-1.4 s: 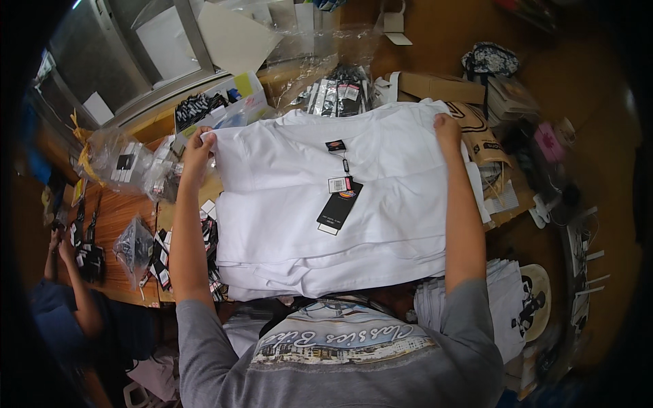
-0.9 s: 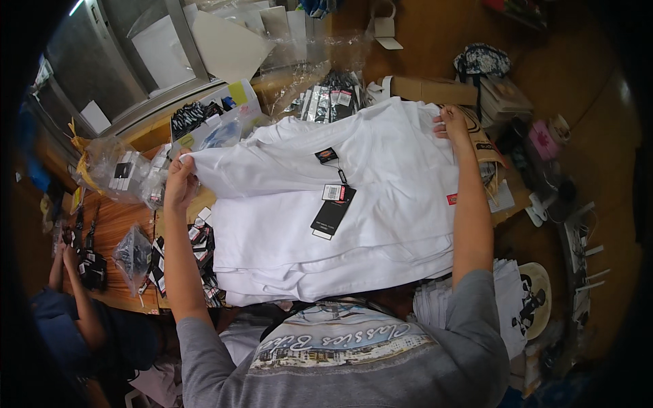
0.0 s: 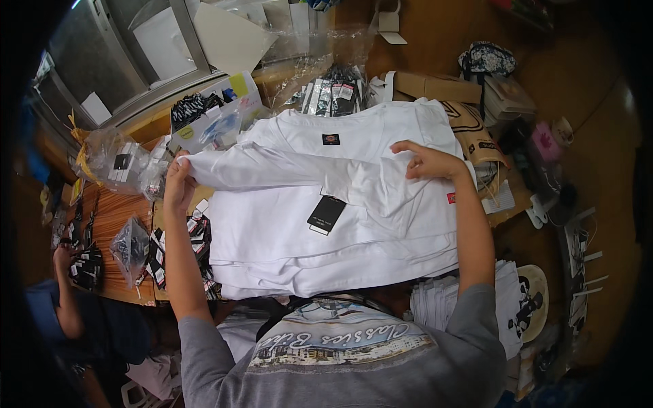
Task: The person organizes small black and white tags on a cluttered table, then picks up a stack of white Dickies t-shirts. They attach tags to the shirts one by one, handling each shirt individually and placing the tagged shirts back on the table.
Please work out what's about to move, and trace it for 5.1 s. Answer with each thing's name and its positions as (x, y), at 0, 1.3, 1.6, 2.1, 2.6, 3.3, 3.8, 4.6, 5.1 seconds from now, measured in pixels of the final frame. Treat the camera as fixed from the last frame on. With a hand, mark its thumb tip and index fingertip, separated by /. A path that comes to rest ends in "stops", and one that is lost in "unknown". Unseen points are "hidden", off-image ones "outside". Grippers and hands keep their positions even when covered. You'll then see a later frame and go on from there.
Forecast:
white Dickies t-shirt: (332, 194) (332, 211) stops
black and white hang tag: hidden hidden (189, 206) (264, 168) (340, 170) (362, 156) (339, 174) stops
left hand: (186, 156)/(190, 156) (179, 199)/(178, 199) (177, 153)/(179, 156) (280, 91)/(281, 85) (340, 148)/(343, 144) (339, 129)/(338, 129) (325, 139)/(323, 138) stops
right hand: (414, 188)/(393, 160) (464, 168)/(459, 165) (421, 155)/(415, 152) (269, 112)/(264, 112) (374, 116)/(376, 124) (366, 115)/(366, 114) (349, 129)/(351, 128) (340, 137)/(342, 136) (328, 143)/(332, 145)

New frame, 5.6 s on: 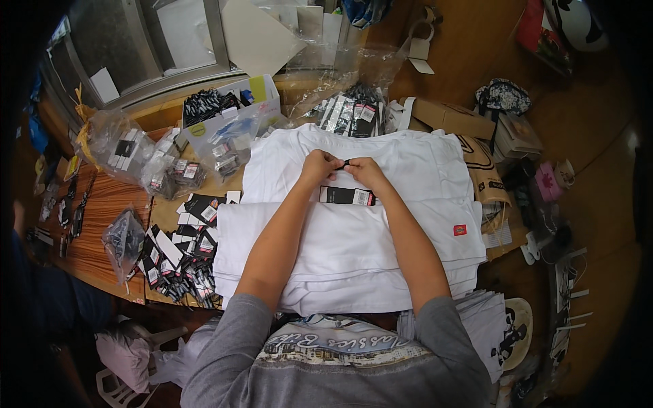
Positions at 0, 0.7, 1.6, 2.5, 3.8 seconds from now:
left hand: (336, 163)/(336, 164) (330, 161)/(327, 157) (349, 159)/(351, 159) (355, 178)/(357, 167) (258, 161)/(260, 143)
right hand: (345, 166)/(348, 173) (374, 171)/(375, 166) (367, 180)/(367, 175) (366, 185)/(365, 180) (444, 152)/(452, 154)

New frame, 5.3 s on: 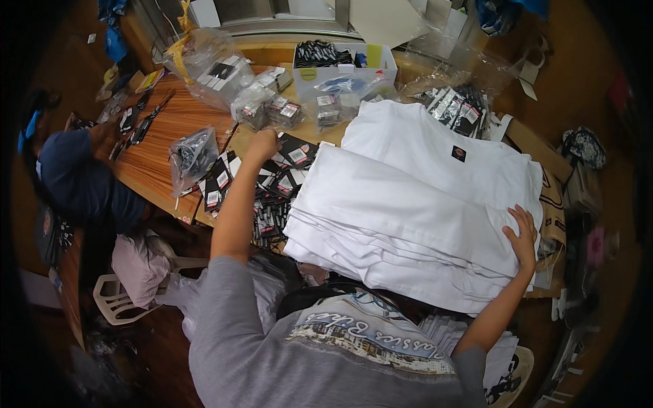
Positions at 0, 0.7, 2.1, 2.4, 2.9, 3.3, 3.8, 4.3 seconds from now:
black and white hang tag: (291, 151) (301, 142) (466, 188) (460, 188) stops
left hand: (277, 151)/(280, 140) (307, 122)/(306, 112) (454, 161)/(456, 156) (448, 155)/(449, 152) (448, 154)/(445, 151) (448, 152)/(446, 150) (447, 157)/(448, 153) (437, 151)/(437, 150)
right hand: (504, 230)/(511, 211) (505, 220)/(513, 203) (509, 165)/(511, 166) (473, 173)/(476, 168) (472, 152)/(472, 152) (461, 153)/(460, 157) (455, 159)/(450, 161) (477, 173)/(476, 170)

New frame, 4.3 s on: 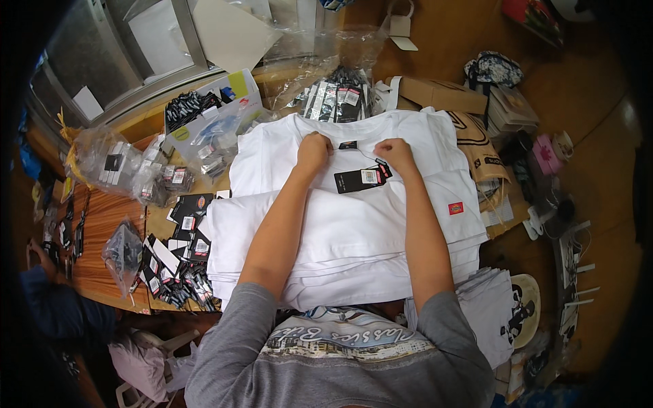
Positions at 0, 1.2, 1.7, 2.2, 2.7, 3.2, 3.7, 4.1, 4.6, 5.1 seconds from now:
white Dickies t-shirt: (352, 163) (352, 163) (352, 163) (352, 163) (357, 163) (352, 162) (343, 154) (339, 220) (319, 213) (319, 213)
left hand: (329, 149)/(329, 148) (360, 149)/(357, 148) (360, 158)/(358, 158) (358, 165)/(354, 163) (308, 137)/(303, 135) (263, 138)/(251, 141) (211, 174)/(212, 145) (201, 241)/(209, 233) (215, 203)/(221, 192) (226, 195)/(222, 183)
right hand: (380, 151)/(379, 148) (369, 159)/(367, 146) (370, 163)/(366, 148) (368, 166)/(364, 150) (420, 126)/(415, 121) (450, 122)/(454, 120) (500, 173)/(501, 159) (498, 219)/(493, 220) (460, 197)/(451, 197) (428, 190)/(418, 191)

